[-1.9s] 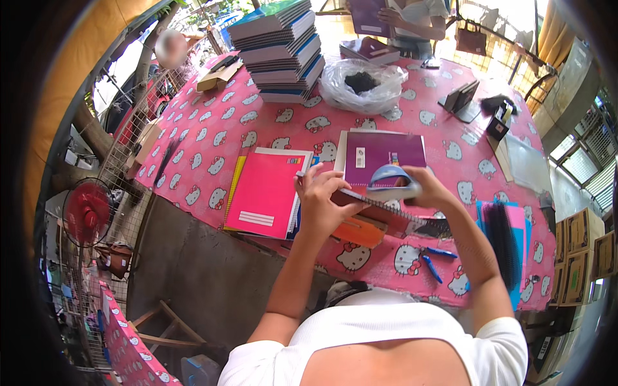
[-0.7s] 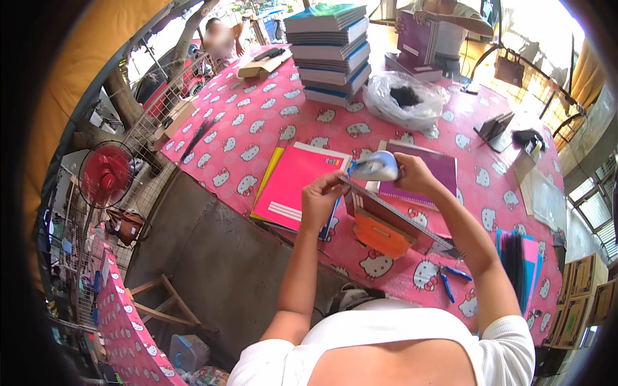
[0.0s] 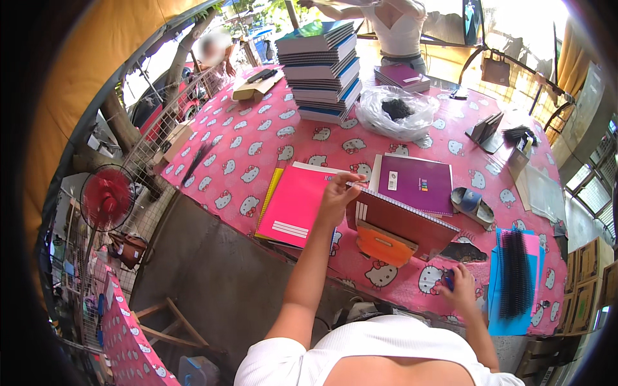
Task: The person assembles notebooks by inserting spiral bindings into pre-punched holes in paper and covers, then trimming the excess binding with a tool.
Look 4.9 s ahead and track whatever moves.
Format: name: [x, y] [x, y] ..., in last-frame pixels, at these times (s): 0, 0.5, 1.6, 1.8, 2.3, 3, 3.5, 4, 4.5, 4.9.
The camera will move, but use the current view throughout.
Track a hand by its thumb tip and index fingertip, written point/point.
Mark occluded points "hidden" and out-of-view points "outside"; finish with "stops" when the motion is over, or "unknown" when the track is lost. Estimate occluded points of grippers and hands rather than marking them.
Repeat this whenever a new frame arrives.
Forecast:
brown spiral notebook: [402, 222] [387, 220] [373, 196] [286, 164] [266, 193] [290, 195] [295, 191] stops
blue-handled cutting pliers: [448, 280] [444, 294] [436, 263] [442, 282] stops
left hand: [361, 184]/[357, 181] [415, 270]/[408, 263] [365, 204]/[353, 200] [243, 180]/[243, 183] [323, 145]/[308, 135] [332, 199]/[317, 185] [374, 186]/[372, 189] [370, 185]/[371, 190] [371, 190]/[371, 190] [377, 195]/[367, 188]
right hand: [445, 282]/[457, 264] [434, 299]/[444, 285] [429, 273]/[438, 263] [442, 267]/[452, 255] outside outside [449, 196]/[456, 188] [452, 212]/[442, 185] [515, 307]/[489, 257] [460, 213]/[458, 203]

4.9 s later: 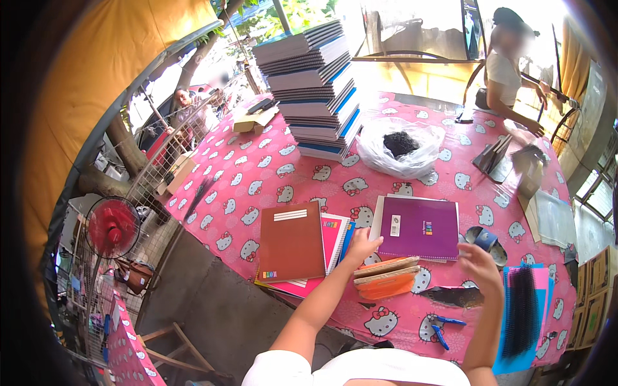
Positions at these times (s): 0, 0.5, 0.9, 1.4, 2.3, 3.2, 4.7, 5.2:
purple notebook: [418, 228] [420, 228] [418, 226] [422, 220] [432, 222] [429, 217] [433, 221] [437, 219]
left hand: [380, 237]/[371, 229] [395, 224]/[379, 223] [389, 218]/[385, 219] [387, 210]/[390, 208] [393, 208]/[395, 205] [394, 209]/[397, 204] stops
right hand: [465, 264]/[464, 249] [443, 246]/[461, 239] [444, 246]/[460, 240] [420, 240]/[426, 217] [409, 224]/[394, 214] [405, 225]/[396, 216] [410, 226]/[401, 212] [413, 221]/[407, 209]

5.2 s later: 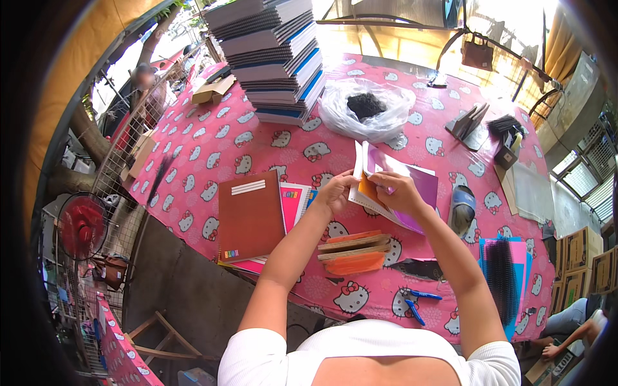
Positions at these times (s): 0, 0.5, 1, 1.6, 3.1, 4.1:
orange notebook: [371, 191] [372, 184] [239, 196] [373, 289] [367, 257] [360, 254]
purple notebook: [404, 187] [409, 182] [407, 186] [403, 205] stops
left hand: [359, 176]/[364, 170] [365, 179]/[359, 164] [227, 213]/[203, 195] [280, 296]/[303, 277] [319, 274]/[307, 260] [408, 253]/[406, 244]
right hand: [377, 189]/[370, 177] [386, 176]/[381, 165] [384, 205]/[371, 182] [425, 285]/[450, 257] [408, 256]/[407, 249] [480, 252]/[484, 247]

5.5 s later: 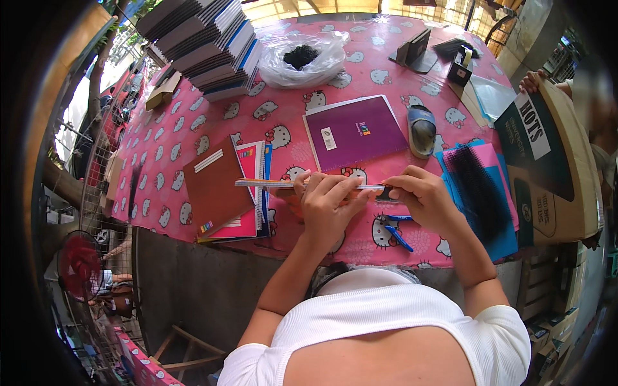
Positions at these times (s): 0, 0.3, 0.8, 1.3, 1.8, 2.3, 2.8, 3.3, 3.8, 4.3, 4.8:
orange notebook: [307, 187] [307, 187] [318, 191] [319, 192] [319, 189] [313, 186] [322, 182] [328, 185] [334, 185] [332, 182] [329, 177]
blue slide sandal: [421, 130] [421, 130] [421, 130] [421, 130] [425, 116] [404, 160] [373, 152] [369, 130] [351, 132] [299, 148] [288, 135]
black spiral binding coil: [398, 189] [393, 183] [412, 182] [407, 188] [399, 192] [387, 187] [379, 177] [378, 171] [370, 174] [346, 171] [334, 166]
left hand: [367, 193]/[358, 182] [366, 189]/[358, 178] [371, 192]/[365, 180] [369, 200]/[362, 187] [367, 199]/[354, 184] [361, 189]/[349, 181] [347, 187]/[334, 172] [313, 181]/[295, 172] [303, 178]/[283, 168] [288, 175]/[263, 161] [266, 175]/[243, 163]
right hand: [395, 196]/[388, 185] [390, 190]/[390, 175] [386, 183]/[388, 179] [383, 193]/[387, 188] [425, 133]/[435, 125] [400, 169]/[394, 145] [387, 167]/[377, 143] [361, 160]/[346, 140] [345, 156]/[330, 133] [323, 159]/[301, 137] [304, 153]/[286, 132]

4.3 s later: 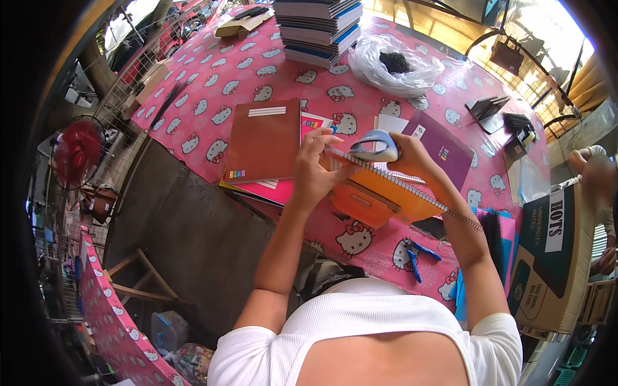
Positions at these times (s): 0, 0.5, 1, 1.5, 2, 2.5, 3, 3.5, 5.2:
orange notebook: [384, 191] [382, 185] [378, 189] [386, 148] [358, 187] [355, 186] [257, 153] stops
purple notebook: [436, 151] [436, 151] [436, 151] [436, 151] [436, 151] [436, 151] [436, 151] [422, 144] [432, 142]
blue slide sandal: [375, 147] [368, 130] [482, 168] [477, 176] stops
blue-handled cutting pliers: [417, 257] [417, 257] [417, 257] [417, 257] [401, 263] [378, 261] [404, 259] stops
black spiral binding coil: [406, 188] [396, 178] [384, 181] [402, 125] [405, 208] [403, 205] [226, 143] [230, 150] [230, 150]
left hand: [354, 166]/[338, 141] [332, 155]/[314, 133] [322, 146]/[323, 140] [346, 133]/[314, 122] [379, 240]/[376, 235] [369, 226]/[370, 226] [208, 172]/[208, 174] [353, 136]/[345, 133] [376, 135]/[373, 123]
right hand: [388, 167]/[378, 137] [372, 152]/[364, 126] [476, 185]/[490, 176] [412, 262]/[426, 250] [391, 272]/[407, 251] [387, 263]/[382, 253] [432, 184]/[440, 177] [429, 162]/[439, 155] [432, 173]/[443, 159]

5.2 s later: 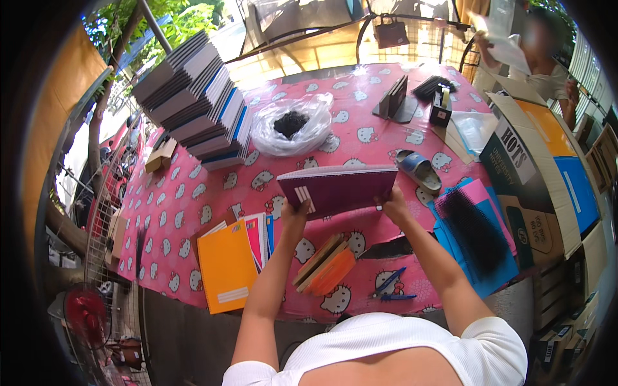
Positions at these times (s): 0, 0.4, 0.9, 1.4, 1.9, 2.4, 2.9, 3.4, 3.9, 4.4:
purple notebook: [339, 191] [342, 196] [337, 259] [335, 267] [367, 290] [401, 308] [399, 276] [379, 248] [373, 237] [372, 239]
black spiral binding coil: hidden hidden hidden hidden hidden hidden [435, 224] [427, 239] [420, 244] [419, 245]
left hand: [308, 200]/[301, 191] [289, 215]/[278, 203] [276, 276]/[263, 266] [306, 279]/[283, 266] [382, 256]/[380, 226] [391, 244]/[389, 238] [394, 241]/[388, 235] [397, 247]/[391, 238] stops
right hand: [377, 198]/[378, 180] [367, 213]/[366, 198] [345, 234]/[341, 224] [378, 253]/[375, 240] [399, 261]/[401, 250] [447, 236]/[456, 230] [444, 237]/[442, 223] [426, 243]/[425, 234] [422, 248]/[418, 239] [425, 247]/[414, 238]

